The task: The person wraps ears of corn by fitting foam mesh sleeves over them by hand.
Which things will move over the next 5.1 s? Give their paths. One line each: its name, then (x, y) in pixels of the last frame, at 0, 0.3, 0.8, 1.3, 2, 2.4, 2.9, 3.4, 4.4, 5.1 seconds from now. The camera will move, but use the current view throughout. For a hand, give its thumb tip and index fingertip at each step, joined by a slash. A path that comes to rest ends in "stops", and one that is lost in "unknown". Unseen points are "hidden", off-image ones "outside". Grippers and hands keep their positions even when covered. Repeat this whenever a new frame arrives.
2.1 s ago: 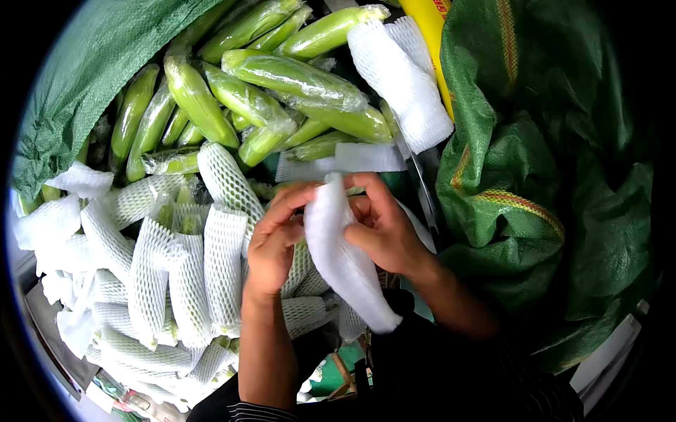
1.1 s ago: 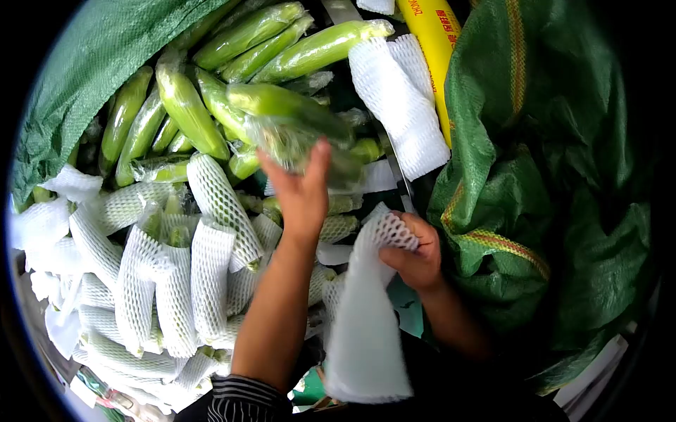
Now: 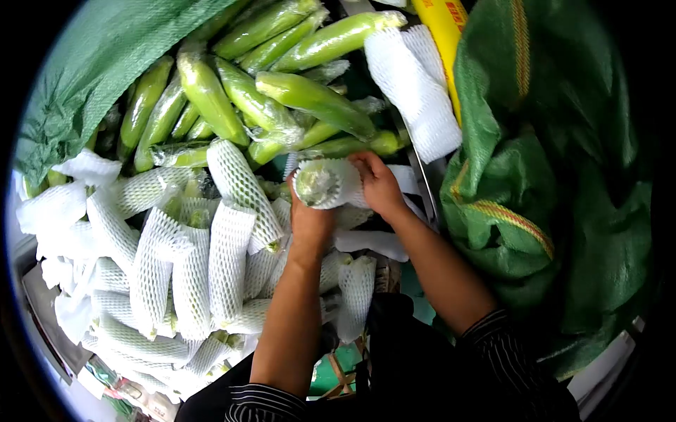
white foam mesh sleeve: (336, 183) (192, 314) hidden hidden hidden hidden hidden hidden hidden hidden
plastic-wrapped ear of corn: (320, 184) (193, 314) hidden hidden hidden hidden hidden hidden hidden hidden
white foam mesh sleeve: (399, 179) (399, 179) (363, 175) (370, 246) (390, 308) (345, 204) (196, 355) (262, 313) stops
plastic-wrapped ear of corn: (323, 193) (323, 193) (318, 191) (345, 193) (336, 200) (333, 202) (196, 355) (262, 313) stops
white foam mesh sleeve: (318, 169) (318, 169) (318, 169) (318, 169) (318, 169) (318, 169) (318, 169) (318, 169) (360, 225) (316, 180)
left hand: (327, 197)/(329, 177) (301, 228)/(300, 205) (352, 200)/(352, 179) (366, 185)/(355, 167) (354, 210)/(350, 191) (320, 209)/(321, 199) (291, 240)/(266, 218) (336, 221)/(334, 198) (363, 220)/(364, 196) (338, 182)/(340, 168)
right hand: (358, 163)/(351, 159) (247, 283)/(226, 265) (379, 191)/(374, 176) (376, 216)/(372, 153) (382, 218)/(389, 199) (347, 180)/(339, 166) (216, 263)/(197, 225) (378, 218)/(376, 197) (379, 198)/(389, 170) (363, 186)/(352, 183)

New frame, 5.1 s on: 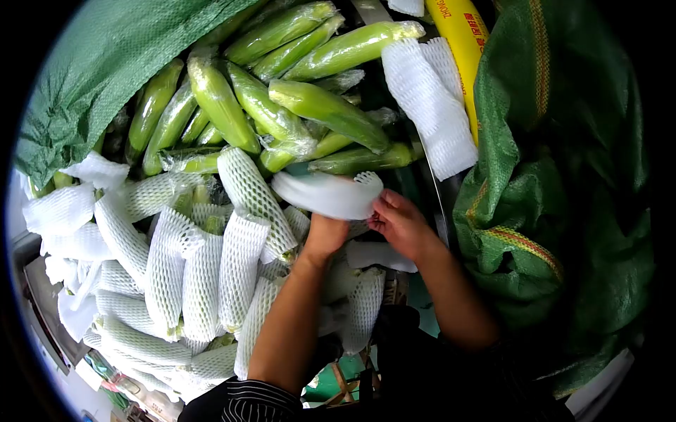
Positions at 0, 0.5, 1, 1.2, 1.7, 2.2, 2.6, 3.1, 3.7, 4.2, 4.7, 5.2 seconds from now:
white foam mesh sleeve: (327, 194) (358, 230) (462, 214) (436, 192) (360, 206) (361, 223) (370, 201) stops
plastic-wrapped ear of corn: (362, 159) (368, 161) (361, 181) (356, 196) (358, 214) (355, 226) (369, 200) stops
white foam mesh sleeve: (380, 255) (380, 255) (380, 255) (380, 255) (380, 255) (380, 255) (380, 255) (384, 248) (385, 273) (344, 260) (470, 283) (506, 311)
plastic-wrapped ear of corn: (328, 113) (328, 113) (328, 113) (328, 113) (328, 113) (328, 113) (328, 113) (328, 113) (328, 113) (394, 157) (377, 192) (355, 247)
white foam mesh sleeve: hidden hidden hidden hidden hidden hidden hidden hidden (341, 338) (328, 320) (363, 321) (363, 321)
left hand: (349, 195)/(352, 181) (322, 153)/(324, 158) (372, 221)/(390, 203) (341, 202)/(357, 178) (337, 206)/(329, 205) (404, 243)/(405, 226) (358, 211)/(350, 190) (366, 186)/(360, 174) (394, 247)/(389, 218) (382, 157)/(386, 139) (359, 226)/(374, 191) (404, 299)/(426, 281)
right hand: (375, 200)/(364, 196) (393, 220)/(390, 211) (436, 178)/(395, 158) (407, 171)/(380, 157) (366, 175)/(361, 172) (368, 184)/(383, 161) (397, 206)/(414, 183) (398, 237)/(407, 224) (408, 210)/(389, 214) (396, 235)/(413, 236) (423, 224)/(421, 201) (450, 201)/(431, 209)

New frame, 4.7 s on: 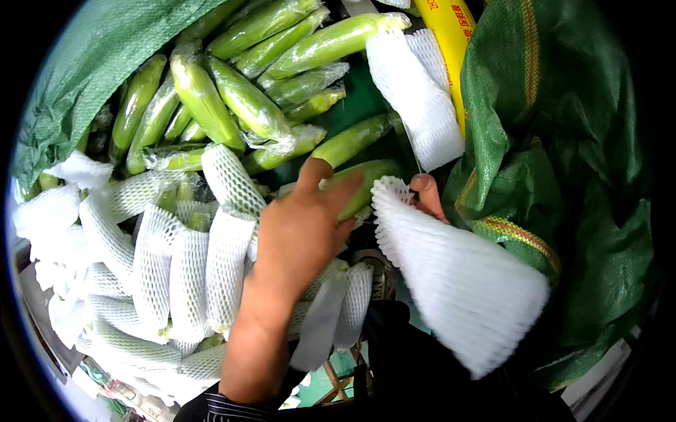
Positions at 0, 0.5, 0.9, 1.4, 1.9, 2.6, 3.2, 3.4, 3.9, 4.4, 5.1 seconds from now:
white foam mesh sleeve: (459, 274) (497, 300) (363, 220) (422, 235) (453, 211) (346, 191) (351, 200) (296, 222) (290, 190) stops
plastic-wrapped ear of corn: (361, 185) (342, 239) (265, 160) hidden hidden hidden (350, 194) (297, 221) (302, 197) stops
white foam mesh sleeve: (320, 322) (320, 322) (320, 322) (320, 322) (320, 322) (320, 322) (320, 322) (320, 322) (354, 302) (350, 321) (315, 182)
plastic-wrapped ear of corn: (249, 100) (249, 100) (249, 100) (249, 100) (249, 100) (249, 100) (249, 100) (249, 100) (249, 100) (249, 100) (246, 113)
left hand: (344, 219)/(359, 183) (392, 291)/(414, 272) (330, 174)/(341, 148) (337, 232)/(336, 222) (394, 226)/(390, 224) (292, 215)/(304, 219) (313, 215)/(308, 218) (321, 228)/(319, 223) (356, 279)/(339, 265) (364, 297)/(361, 249) (288, 160)/(269, 145)
right hand: (409, 215)/(407, 192) (437, 191)/(417, 199) (376, 221)/(374, 211) (400, 201)/(383, 196) (418, 174)/(400, 166) (340, 184)/(335, 175) (362, 208)/(354, 197) (340, 219)/(346, 203) (354, 259)/(357, 222) (382, 268)/(367, 238) (377, 224)/(389, 211)

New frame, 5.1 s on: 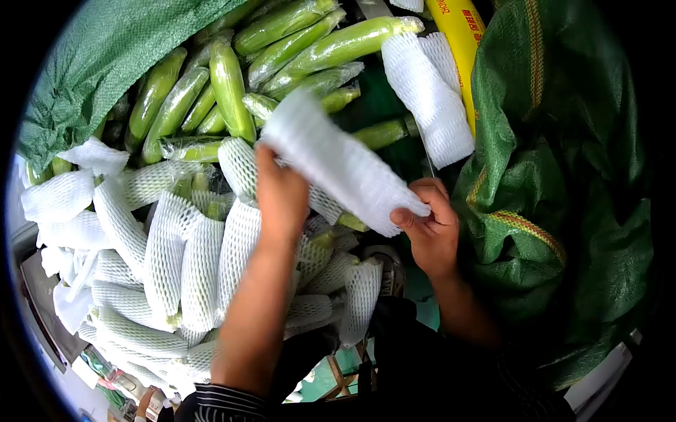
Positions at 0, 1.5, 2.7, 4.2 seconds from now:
white foam mesh sleeve: (340, 164) (476, 186) (304, 204) (225, 326)
plastic-wrapped ear of corn: (264, 108) hidden (301, 200) (225, 325)
white foam mesh sleeve: (427, 99) (427, 99) (427, 99) (389, 253)
white foam mesh sleeve: (440, 61) (440, 61) (440, 61) (378, 286)
left hand: (304, 154)/(287, 138) (441, 206)/(439, 189) (385, 282)/(377, 275) (352, 252)/(337, 208)
right hand: (390, 216)/(402, 204) (443, 197)/(433, 186) (315, 264)/(327, 203) (385, 218)/(387, 188)

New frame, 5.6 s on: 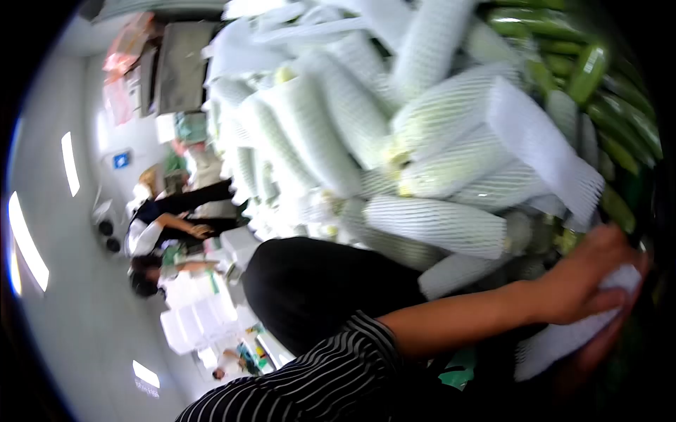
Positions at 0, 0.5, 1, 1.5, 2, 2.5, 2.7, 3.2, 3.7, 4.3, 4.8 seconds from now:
white foam mesh sleeve: (576, 325) (570, 307) (587, 316) (646, 284) (645, 270) (624, 216) (628, 200) (616, 218) hidden (243, 335) (234, 293)
plastic-wrapped ear of corn: hidden (635, 212) (623, 180) (633, 209) (629, 223) (614, 211) (622, 203) (622, 224) hidden (230, 343) (242, 286)
left hand: (607, 300)/(626, 261) (626, 209)/(628, 197) (637, 200)/(647, 176) (625, 251)/(644, 231) (633, 201)/(637, 205) (594, 200)/(594, 190) (616, 187)/(603, 173) (604, 188)/(601, 183) unknown
right hand: (611, 299)/(627, 269) (609, 306)/(612, 310) (599, 315)/(607, 302) unknown

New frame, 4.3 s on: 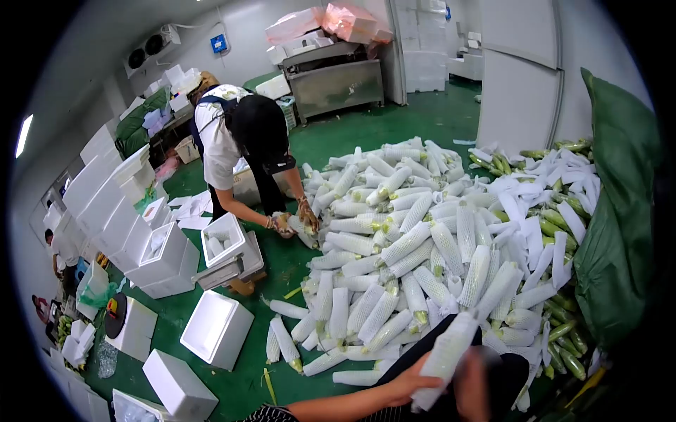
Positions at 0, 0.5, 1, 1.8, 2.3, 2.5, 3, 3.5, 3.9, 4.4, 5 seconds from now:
white foam mesh sleeve: (527, 400) (527, 400) (527, 400) (527, 400) hidden hidden hidden (523, 390) (519, 387) (553, 356) hidden
plastic-wrapped ear of corn: (527, 400) (527, 400) (527, 400) (527, 400) hidden hidden hidden (523, 390) (519, 387) (552, 359) hidden
white foam mesh sleeve: (531, 369) (531, 369) (531, 369) (531, 369) (532, 371) (540, 384) hidden hidden hidden hidden hidden
plastic-wrapped ear of corn: (527, 371) (527, 371) (527, 371) (527, 371) (528, 380) (536, 392) hidden hidden hidden hidden hidden
white foam mesh sleeve: (445, 359) (381, 320) (421, 279) hidden hidden hidden hidden hidden hidden hidden hidden
plastic-wrapped ear of corn: (445, 359) (381, 320) (421, 279) hidden hidden hidden hidden hidden hidden hidden hidden
left hand: (443, 382)/(445, 351) (381, 352)/(370, 319) (431, 298)/(420, 280) (455, 387)/(465, 376) (459, 392)/(474, 382) (461, 387)/(476, 376) (450, 385)/(463, 373) (452, 381)/(461, 368) (467, 381)/(478, 368) (454, 382)/(468, 372) (440, 377)/(451, 363)
right hand: (458, 377)/(472, 351) (475, 376)/(482, 367) (478, 368)/(478, 369) (507, 405)/(515, 406) (522, 384)/(538, 374) (539, 393)/(543, 385) (541, 314)/(547, 304) (514, 404)/(524, 395) (520, 394)/(530, 390) (555, 364)/(563, 346) (501, 342)/(504, 334)

